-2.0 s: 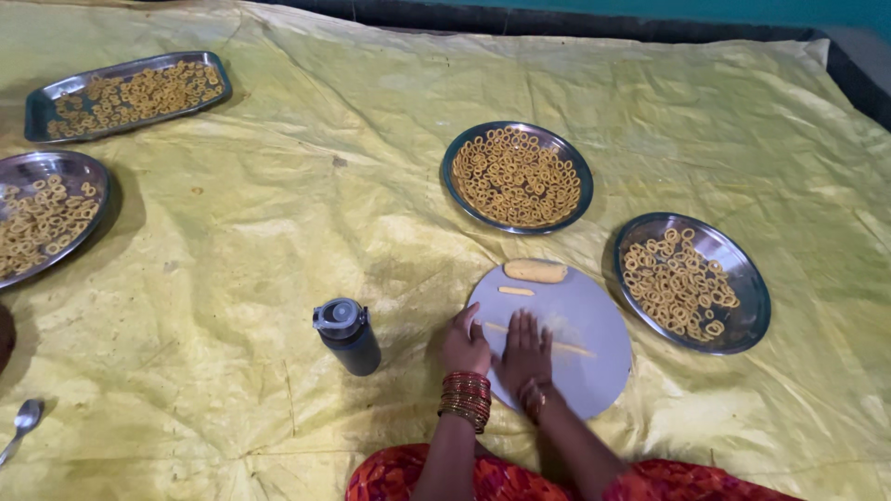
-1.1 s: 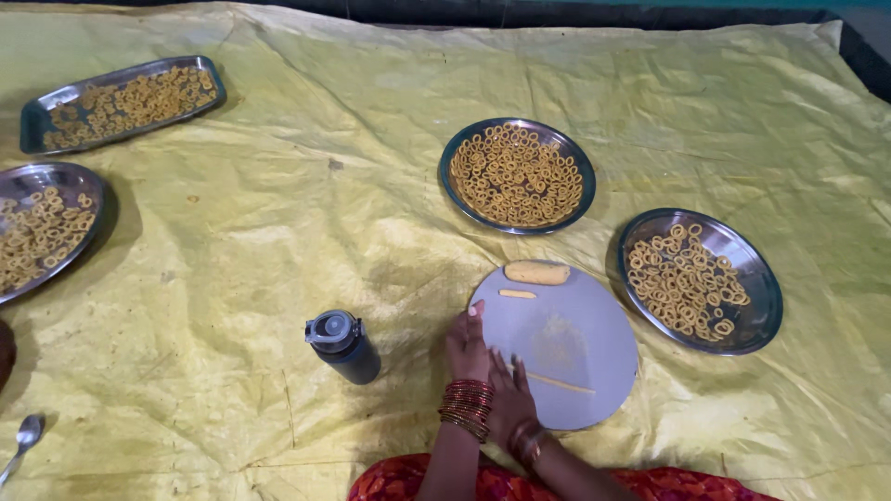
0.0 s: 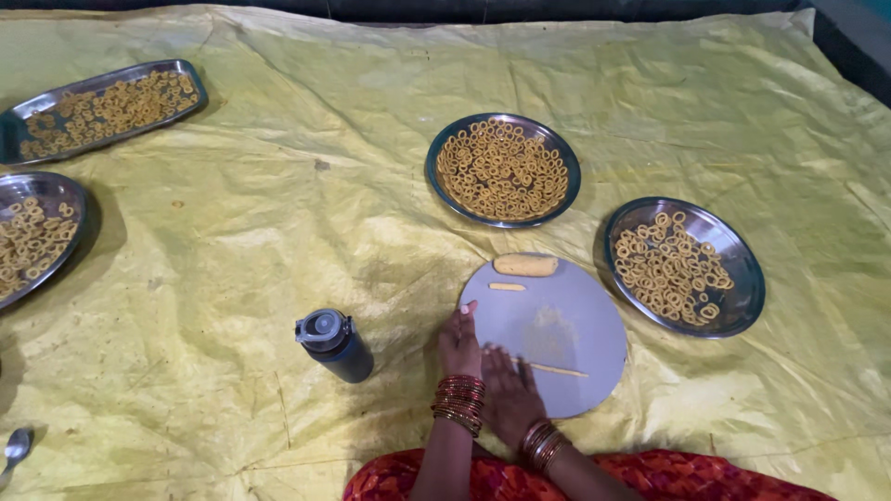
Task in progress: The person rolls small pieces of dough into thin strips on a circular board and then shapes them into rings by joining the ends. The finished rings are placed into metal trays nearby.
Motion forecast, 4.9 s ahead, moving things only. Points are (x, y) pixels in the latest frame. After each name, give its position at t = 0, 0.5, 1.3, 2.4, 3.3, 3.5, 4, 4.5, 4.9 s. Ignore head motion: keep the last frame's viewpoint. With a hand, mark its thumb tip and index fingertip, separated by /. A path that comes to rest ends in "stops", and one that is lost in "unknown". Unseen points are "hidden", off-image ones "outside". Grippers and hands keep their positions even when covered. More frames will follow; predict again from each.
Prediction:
long thin dough strip: (535, 366) (533, 361) (539, 338) (542, 357) (547, 337) (543, 323) (543, 326) (546, 350) (548, 341)
left hand: (462, 308)/(473, 304) (464, 311)/(472, 307) (476, 312)/(478, 310) (481, 315)/(479, 317) stops
right hand: (480, 407)/(483, 364) (480, 388)/(501, 338) (496, 361)/(522, 318) (517, 393)/(551, 353) (527, 350)/(562, 314) (517, 333)/(554, 297) (518, 338)/(547, 301) (529, 391)/(552, 344) (529, 376)/(559, 331)

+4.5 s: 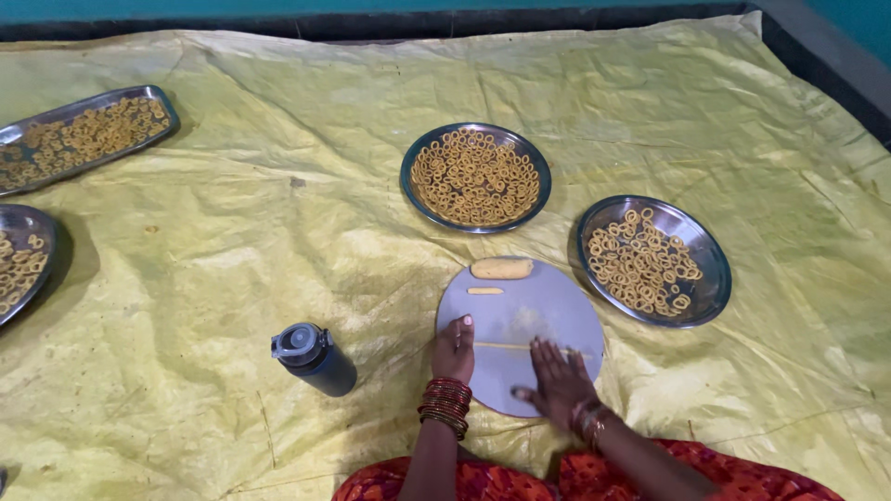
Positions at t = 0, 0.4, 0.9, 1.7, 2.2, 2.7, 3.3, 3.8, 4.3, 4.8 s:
long thin dough strip: (529, 347) (530, 337) (534, 320) (524, 353) (518, 373) (575, 293) (535, 347) (530, 325) (535, 368) (525, 336)
short thin dough strip: hidden hidden hidden hidden hidden (561, 364) (533, 291) stops
left hand: (468, 320)/(468, 322) (464, 320)/(462, 320) (467, 322)/(465, 322) (490, 360)/(490, 337) (517, 378)/(511, 375) (536, 362)/(542, 351) (481, 328)/(463, 305) (478, 330)/(460, 308) (480, 327)/(464, 305) (473, 325)/(458, 303)
right hand: (514, 388)/(535, 340) (514, 372)/(541, 327) (527, 332)/(557, 295) (529, 359)/(530, 354) (525, 375)/(520, 371) (580, 297)/(576, 290) (517, 353)/(521, 311) (495, 338)/(522, 295) (519, 373)/(515, 351) (492, 339)/(506, 306)

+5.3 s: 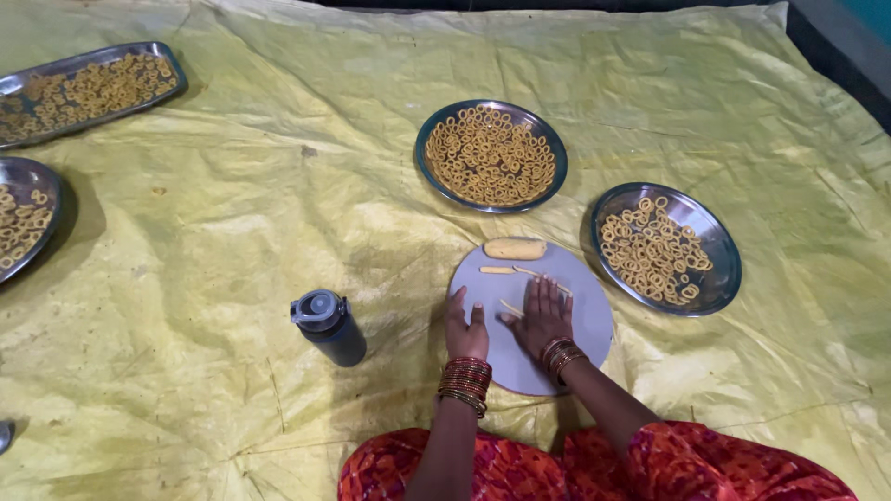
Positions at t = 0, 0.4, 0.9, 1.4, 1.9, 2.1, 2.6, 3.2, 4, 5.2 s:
long thin dough strip: (529, 316) (530, 339) (526, 351) (532, 343) (542, 325) (533, 352) (539, 339) (535, 354) (544, 342) (540, 336)
right hand: (502, 314)/(535, 279) (503, 375)/(522, 326) (502, 396)/(527, 345) (506, 381)/(535, 336) (520, 339)/(555, 302) (517, 398)/(544, 349) (520, 377)/(550, 333) (526, 401)/(556, 356) (536, 369)/(573, 333) (509, 367)/(537, 325)

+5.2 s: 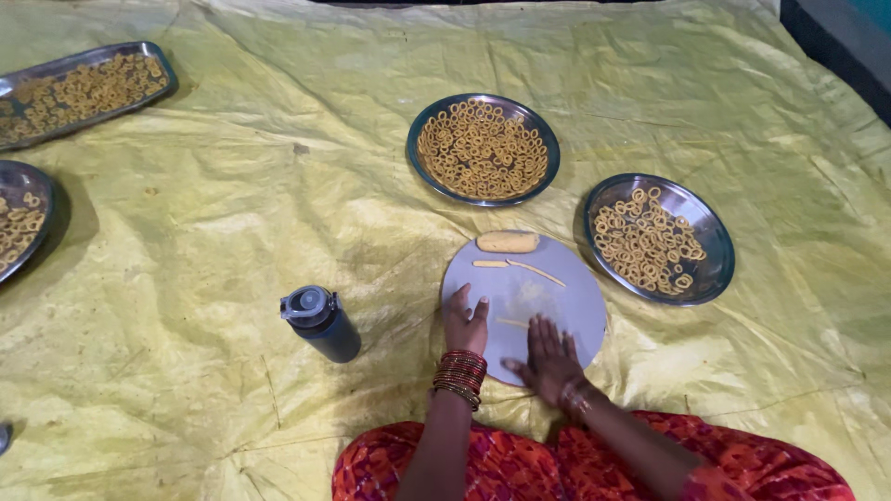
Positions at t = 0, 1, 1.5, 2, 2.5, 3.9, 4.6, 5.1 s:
left hand: (484, 300)/(468, 286) (479, 295)/(466, 281) (472, 298)/(459, 283) (466, 297)/(454, 282) stops
right hand: (507, 358)/(535, 317) (500, 365)/(533, 327) (490, 328)/(523, 294) (479, 327)/(505, 290) (482, 355)/(497, 308) (473, 355)/(485, 310) (481, 370)/(490, 321) (472, 336)/(479, 294)

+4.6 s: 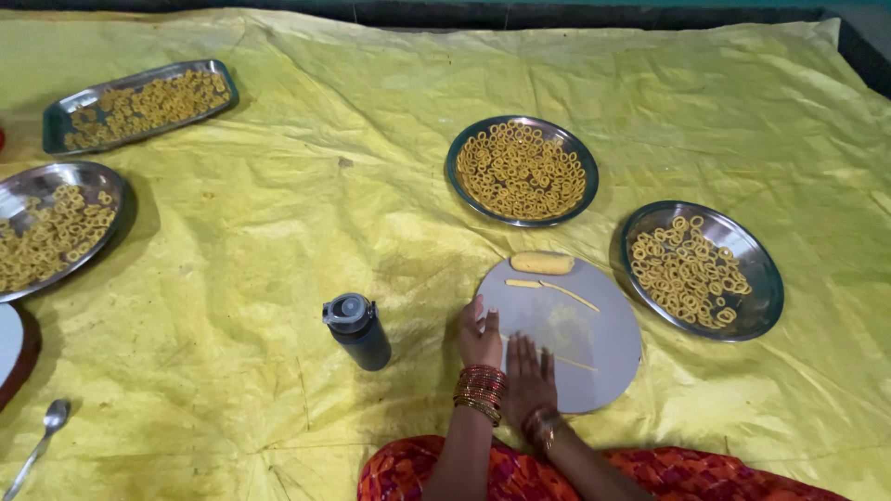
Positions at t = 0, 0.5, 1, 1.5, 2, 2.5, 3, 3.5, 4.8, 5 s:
long thin dough strip: (553, 356) (554, 339) (553, 336) (551, 333) (548, 336) (544, 362) (543, 365) (546, 355) (549, 356) (550, 328)
right hand: (504, 384)/(515, 335) (497, 349)/(506, 308) (495, 348)/(507, 309) (491, 347)/(503, 307) (491, 346)/(500, 307) (496, 383)/(505, 342) (499, 391)/(506, 346) (504, 387)/(529, 343) (497, 384)/(507, 339) (498, 338)/(517, 300)

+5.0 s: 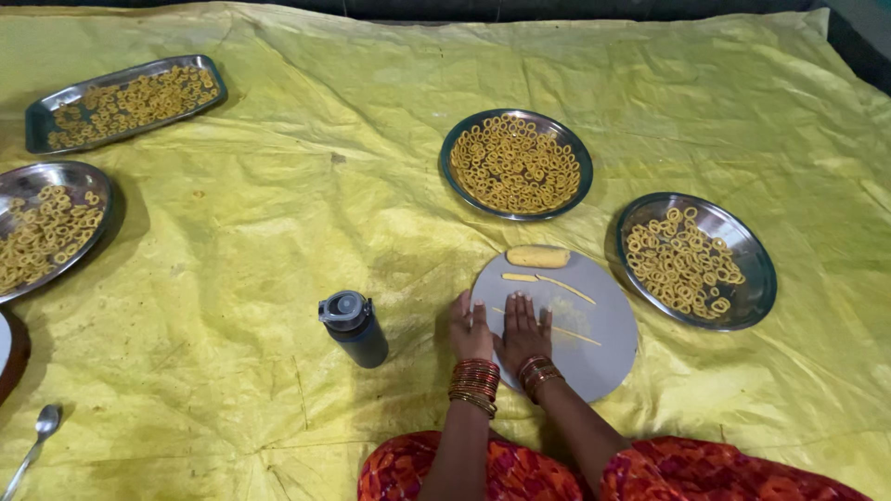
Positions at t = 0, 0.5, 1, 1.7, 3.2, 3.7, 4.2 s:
long thin dough strip: (547, 326) (545, 354) (547, 361) (548, 345) (552, 354) (558, 339) (555, 334)
left hand: (478, 304)/(467, 292) (479, 305)/(468, 295) (479, 304)/(470, 292) (480, 306)/(469, 295) (481, 308)/(472, 298) (481, 310)/(471, 297) (492, 318)/(480, 304)
right hand: (495, 336)/(514, 298) (500, 383)/(524, 341) (508, 404)/(526, 354) (512, 366)/(541, 328) (525, 380)/(562, 343) (534, 352)/(572, 321) (536, 343)/(576, 313)

